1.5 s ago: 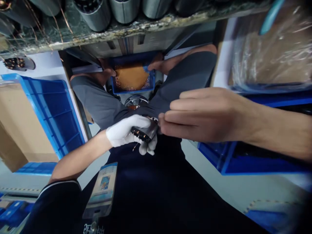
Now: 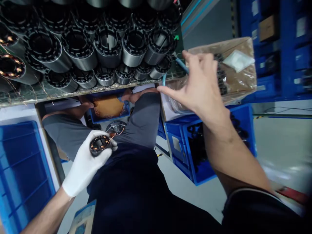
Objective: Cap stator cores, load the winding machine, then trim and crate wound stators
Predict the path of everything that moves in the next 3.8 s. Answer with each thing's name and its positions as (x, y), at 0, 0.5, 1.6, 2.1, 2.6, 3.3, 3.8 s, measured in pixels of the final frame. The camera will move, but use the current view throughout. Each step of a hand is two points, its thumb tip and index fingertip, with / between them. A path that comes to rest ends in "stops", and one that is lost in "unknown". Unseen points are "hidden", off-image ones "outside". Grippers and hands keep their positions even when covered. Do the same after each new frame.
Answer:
copper-wound stator: (100, 145) (84, 149) (72, 154) (76, 136) (89, 145) (94, 153) (100, 147)
teal-handled wire cutters: (175, 64) (161, 116) (98, 147) (91, 127) (96, 129) (109, 157) (108, 152)
left hand: (112, 148)/(110, 140) (98, 145)/(86, 135) (91, 148)/(70, 141) (87, 134)/(78, 129) (85, 158)/(84, 141) (103, 163)/(101, 152) (109, 154)/(101, 147)
right hand: (158, 87)/(178, 54) (156, 126)/(148, 112) (107, 156)/(84, 141) (86, 134)/(88, 134) (90, 158)/(90, 137) (121, 154)/(92, 150) (117, 151)/(95, 145)

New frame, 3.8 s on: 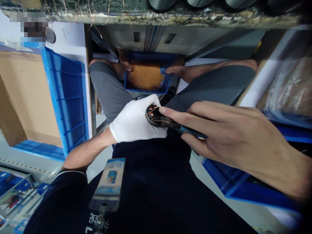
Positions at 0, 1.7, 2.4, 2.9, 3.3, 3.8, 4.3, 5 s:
copper-wound stator: (155, 115) outside outside outside stops
teal-handled wire cutters: (176, 126) hidden hidden (157, 110) (165, 115) (177, 120) (173, 119) (159, 85)
copper-wound stator: outside outside outside outside (2, 13) (137, 109) (142, 111) (146, 103)
left hand: (163, 128)/(158, 116) (13, 70)/(7, 69) (1, 69)/outside outside (9, 9)/outside (162, 117)/(149, 79) (165, 117)/(162, 85) (154, 124)/(147, 97)

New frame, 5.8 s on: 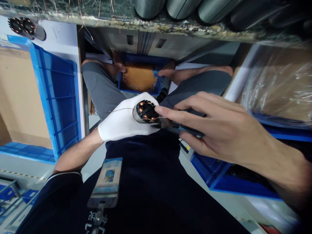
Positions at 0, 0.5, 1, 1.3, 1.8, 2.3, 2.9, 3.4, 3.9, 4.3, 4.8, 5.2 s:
teal-handled wire cutters: (175, 125) (169, 121) (169, 118) (173, 105) (151, 113) (152, 106) (143, 111) (153, 112) (158, 115) (156, 117) (151, 117) (137, 91)
copper-wound stator: (146, 112) (149, 112) (154, 116) (150, 114) (145, 126) outside outside stops
copper-wound stator: outside outside outside outside outside outside outside (73, 36) (122, 107) (123, 112) (120, 114) (120, 98)
left hand: (159, 127)/(157, 111) (159, 122)/(151, 112) (160, 126)/(154, 118) (168, 118)/(160, 120) (142, 139)/(143, 131) outside outside unknown
right hand: (181, 125)/(156, 109) (173, 123)/(152, 106) (172, 120)/(151, 104) (157, 124)/(152, 96) (148, 123)/(146, 125) (149, 109)/(145, 110) (139, 112)/(136, 112) (148, 117)/(143, 108) (148, 121)/(139, 97) (149, 124)/(137, 104) (144, 121)/(131, 105) (128, 97)/(127, 99)

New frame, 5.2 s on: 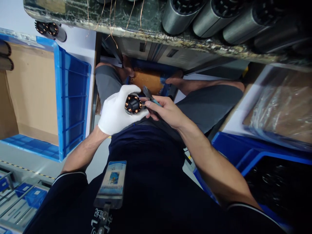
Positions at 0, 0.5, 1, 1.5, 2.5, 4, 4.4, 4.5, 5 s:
teal-handled wire cutters: (151, 98) (184, 101) (179, 133) (177, 128) (178, 127) (159, 114) (151, 118) (149, 122) (160, 124)
copper-wound stator: (134, 104) (152, 116) (151, 120) (151, 116) (161, 124) (4, 81) (9, 78) stops
copper-wound stator: outside outside outside outside outside outside outside outside (115, 30)
left hand: (147, 111)/(141, 92) (148, 136)/(152, 114) (160, 137)/(164, 122) (162, 128)/(156, 118) (163, 132)/(161, 124) (8, 76)/outside (6, 51)/outside (53, 11)/outside unknown
right hand: (142, 103)/(139, 105) (149, 127)/(157, 107) (182, 136)/(163, 115) (183, 129)/(162, 112) (181, 128)/(161, 109) (161, 112)/(150, 118) (147, 124)/(142, 116) (147, 127)/(140, 118) (159, 129)/(149, 115)

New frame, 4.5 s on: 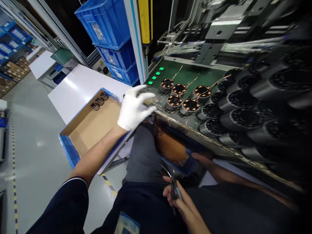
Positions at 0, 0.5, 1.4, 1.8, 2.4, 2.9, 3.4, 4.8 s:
teal-handled wire cutters: (174, 187) (186, 197) (203, 201) (194, 171) (225, 201) (217, 216) (209, 211) (216, 222)
copper-wound stator: (175, 103) (175, 122) (177, 181) (173, 171) (188, 188) (186, 185) (185, 186) (190, 199)
right hand: (172, 191)/(164, 177) (184, 202)/(175, 179) (193, 203)/(186, 176) (185, 174)/(177, 172) (185, 206)/(200, 187) (223, 225)/(198, 185) (209, 214)/(193, 179) (216, 225)/(195, 189)

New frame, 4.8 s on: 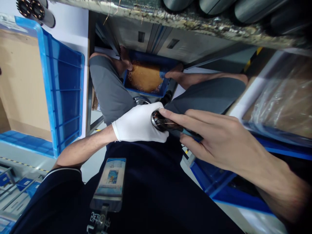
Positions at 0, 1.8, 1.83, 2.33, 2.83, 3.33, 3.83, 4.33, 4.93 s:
teal-handled wire cutters: (181, 129) (150, 109) (149, 109) (143, 118) (157, 119) (166, 113) (166, 120) (151, 95) (199, 109)
copper-wound stator: (159, 120) outside outside outside stops
copper-wound stator: hidden outside outside outside outside (126, 103) (131, 118) (139, 113) (156, 111)
left hand: (165, 132)/(163, 121) outside outside outside unknown

